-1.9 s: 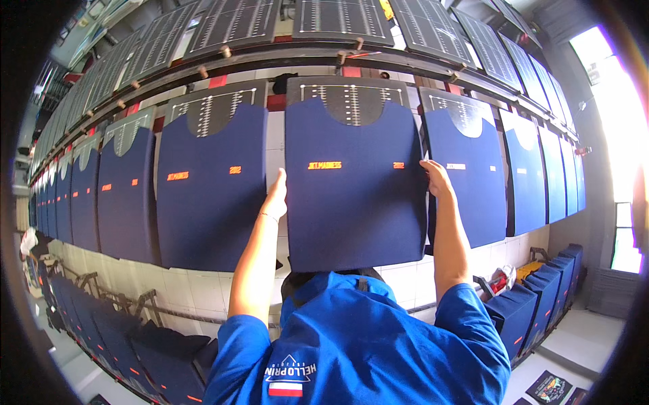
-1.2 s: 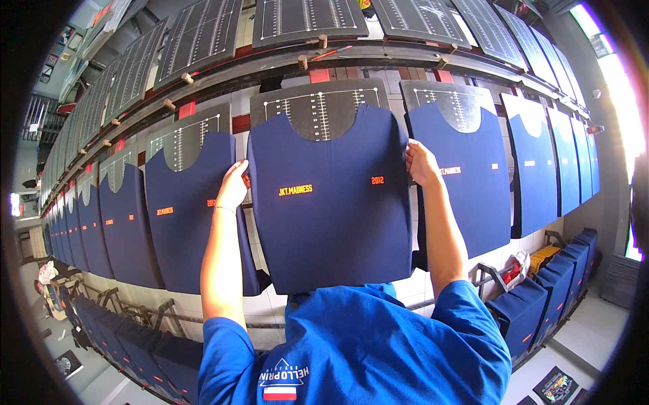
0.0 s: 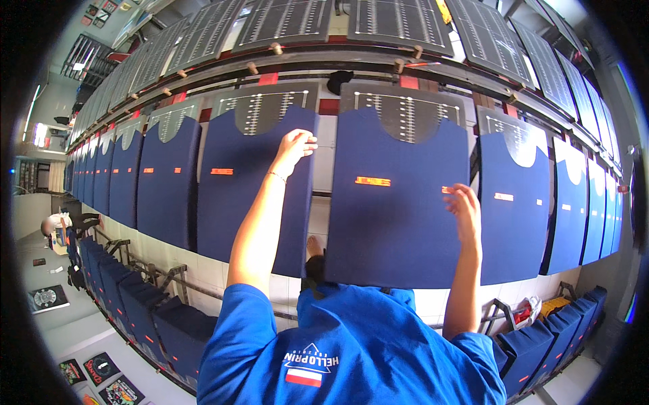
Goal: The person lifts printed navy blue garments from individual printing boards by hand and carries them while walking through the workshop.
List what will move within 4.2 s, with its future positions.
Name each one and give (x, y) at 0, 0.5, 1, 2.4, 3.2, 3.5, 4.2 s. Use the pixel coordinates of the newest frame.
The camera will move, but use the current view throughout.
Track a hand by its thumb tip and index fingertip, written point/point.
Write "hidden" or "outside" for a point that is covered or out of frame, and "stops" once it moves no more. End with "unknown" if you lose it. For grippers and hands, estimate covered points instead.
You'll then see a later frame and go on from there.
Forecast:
navy printed garment: (248, 192) (248, 192) (236, 187) (241, 183) (258, 188) (262, 193) (388, 209)
left hand: (308, 133)/(311, 135) (203, 159)/(218, 169) (197, 133)/(212, 141) (202, 142)/(208, 144) (203, 191)/(207, 197) (204, 232)/(212, 242) (138, 200)/(140, 201)
right hand: (460, 191)/(455, 186) (341, 164)/(331, 176) (352, 146)/(337, 151) (362, 149)/(336, 142) (322, 164)/(327, 162) (300, 182)/(314, 176) (194, 186)/(201, 185)

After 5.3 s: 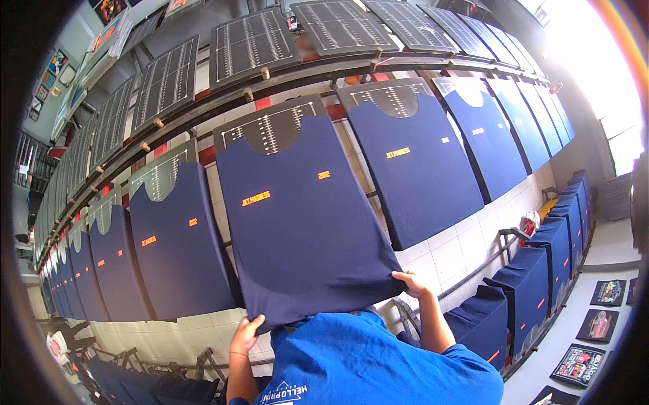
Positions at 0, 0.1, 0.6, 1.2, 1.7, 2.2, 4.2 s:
navy printed garment (top of stack): (302, 223) (306, 218) (407, 114) (458, 67) (420, 168) (413, 175) (517, 66)
left hand: (257, 311)/(263, 304) (234, 295)/(238, 282) (139, 66)/(180, 33) (407, 8)/(404, 6) (390, 245)/(386, 248) (385, 269)/(379, 270) (530, 52)/(526, 51)
right hand: (396, 271)/(388, 275) (411, 246)/(402, 245) (588, 124)/(583, 116) (559, 76)/(553, 67) (486, 197)/(481, 194) (483, 222)/(483, 219) (567, 75)/(562, 74)

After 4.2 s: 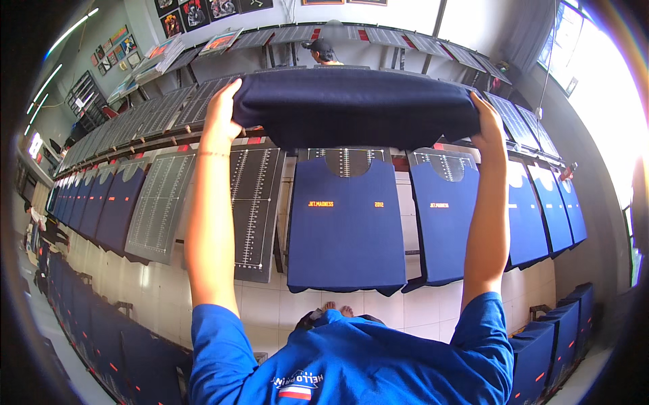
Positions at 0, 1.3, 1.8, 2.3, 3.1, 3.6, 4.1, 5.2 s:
navy printed garment (top of stack): (355, 106) (349, 224) (344, 212) (488, 165) (502, 199) (455, 227) (449, 221) (581, 184)
left hand: (240, 80)/(250, 81) (282, 259)/(301, 265) (256, 208)/(256, 209) (341, 88)/(343, 77) (445, 195)/(430, 188) (400, 292)/(398, 292) (402, 260)/(409, 269) (556, 128)/(550, 125)
right hand: (474, 93)/(467, 95) (412, 259)/(399, 268) (440, 216)/(433, 218) (579, 168)/(573, 158) (548, 201)/(545, 200) (507, 271)/(503, 270) (495, 247)/(486, 258) (602, 171)/(599, 168)

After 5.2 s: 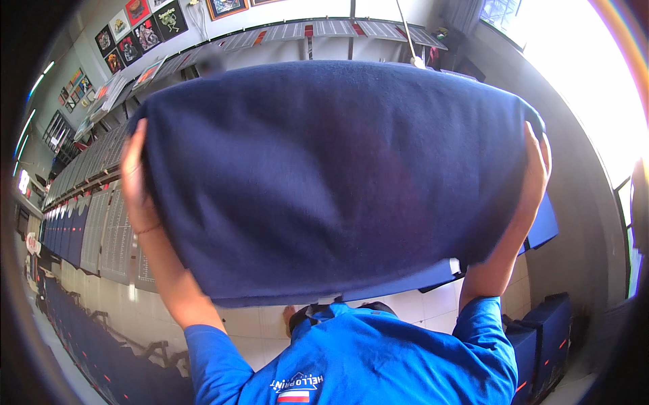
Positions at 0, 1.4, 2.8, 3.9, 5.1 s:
navy printed garment (top of stack): (340, 182) (388, 230) (540, 208) (490, 223) (523, 198)
left hand: (136, 126)/(153, 116) (343, 293)/(329, 281) (466, 143)/(454, 126) (455, 278)/(450, 274) (495, 219)/(487, 212)
right hand: (525, 125)/(515, 119) (450, 265)/(456, 260) (591, 182)/(585, 176) (529, 251)/(524, 251) (560, 199)/(554, 196)

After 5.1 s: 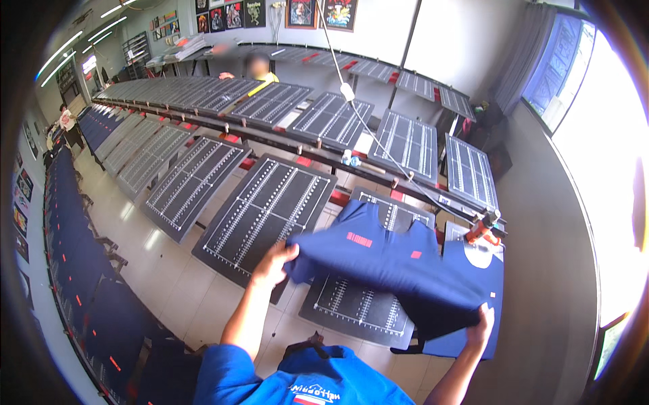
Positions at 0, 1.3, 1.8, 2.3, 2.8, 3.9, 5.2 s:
navy printed garment (top of stack): (390, 265) (514, 321) (467, 316) (461, 307) (478, 318) hidden outside
left hand: (295, 247)/(307, 243) (473, 296)/(463, 289) (402, 355)/(400, 349) (419, 316)/(413, 319) (444, 321)/(444, 313) unknown
right hand: (485, 307)/(482, 300) (563, 319)/(558, 314) (499, 363)/(495, 360) (497, 332)/(483, 333) (532, 317)/(528, 311) unknown

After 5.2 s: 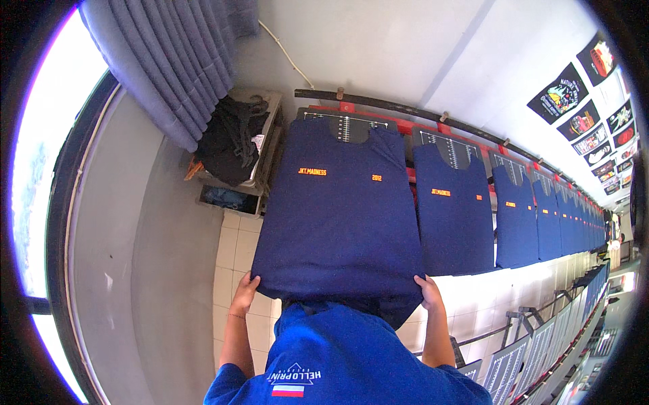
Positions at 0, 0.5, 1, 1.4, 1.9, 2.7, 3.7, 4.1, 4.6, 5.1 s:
navy printed garment (top of stack): (340, 213) (340, 205) (364, 195) (534, 216) (544, 192) (449, 223) (513, 188) (590, 203) (585, 208) (528, 229)
left hand: (260, 276)/(263, 270) (271, 242)/(281, 250) (238, 197)/(247, 188) (308, 131)/(289, 96) (491, 109)/(491, 111) (392, 291)/(384, 288) (447, 174)/(440, 168) (569, 144)/(564, 131) (575, 164)/(574, 163) (497, 262)/(487, 259)
right hand: (417, 275)/(412, 273) (404, 244)/(387, 248) (465, 215)/(456, 215) (590, 223)/(590, 208) (589, 189)/(583, 181) (493, 274)/(491, 271) (552, 204)/(543, 205) (610, 210)/(607, 202) (605, 202)/(602, 199) (551, 254)/(546, 253)

